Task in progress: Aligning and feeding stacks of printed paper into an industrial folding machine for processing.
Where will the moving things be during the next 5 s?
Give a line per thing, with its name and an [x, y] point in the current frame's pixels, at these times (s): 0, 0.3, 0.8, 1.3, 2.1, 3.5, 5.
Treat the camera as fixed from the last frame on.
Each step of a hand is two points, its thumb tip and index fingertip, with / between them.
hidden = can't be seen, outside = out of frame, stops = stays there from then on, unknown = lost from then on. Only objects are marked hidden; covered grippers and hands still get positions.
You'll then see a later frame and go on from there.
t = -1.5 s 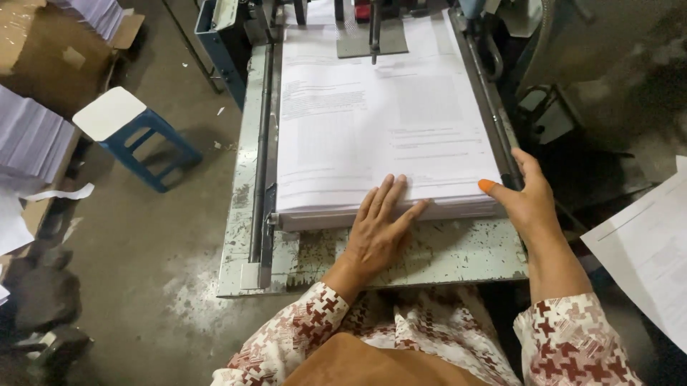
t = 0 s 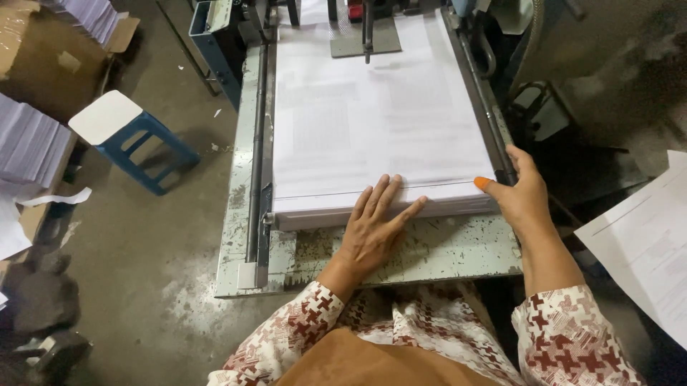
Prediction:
right hand: [471, 181]/[507, 149] [474, 183]/[505, 149] [470, 182]/[507, 150] [471, 186]/[508, 149] [475, 186]/[507, 149] [488, 189]/[469, 164] [480, 177]/[473, 163]

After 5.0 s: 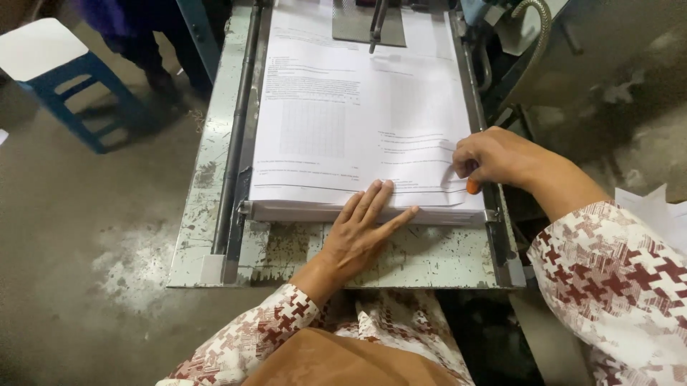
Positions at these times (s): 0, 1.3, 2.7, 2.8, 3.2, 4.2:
right hand: [470, 192]/[466, 177] [450, 195]/[488, 154] [458, 197]/[495, 163] [458, 197]/[495, 163] [461, 196]/[496, 163] [459, 191]/[494, 162]

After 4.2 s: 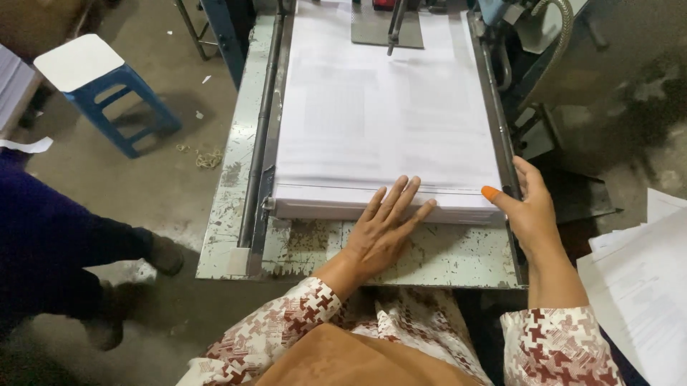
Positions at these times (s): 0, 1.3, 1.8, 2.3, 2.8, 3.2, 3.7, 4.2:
stack of printed white sheets: [384, 112] [386, 77] [382, 92] [389, 104] [384, 105] [385, 105] [386, 104] [387, 98]
left hand: [407, 233]/[434, 203] [365, 173]/[354, 174] [357, 178]/[349, 182] [365, 183]/[363, 178] [378, 171]/[347, 129] [357, 174]/[344, 140] [387, 204]/[381, 174] [384, 186]/[362, 187]
right hand: [478, 188]/[514, 160] [432, 175]/[437, 180] [420, 179]/[434, 184] [426, 184]/[438, 196] [429, 179]/[441, 195] [427, 180]/[439, 196] [427, 176]/[435, 190] [426, 183]/[436, 192]

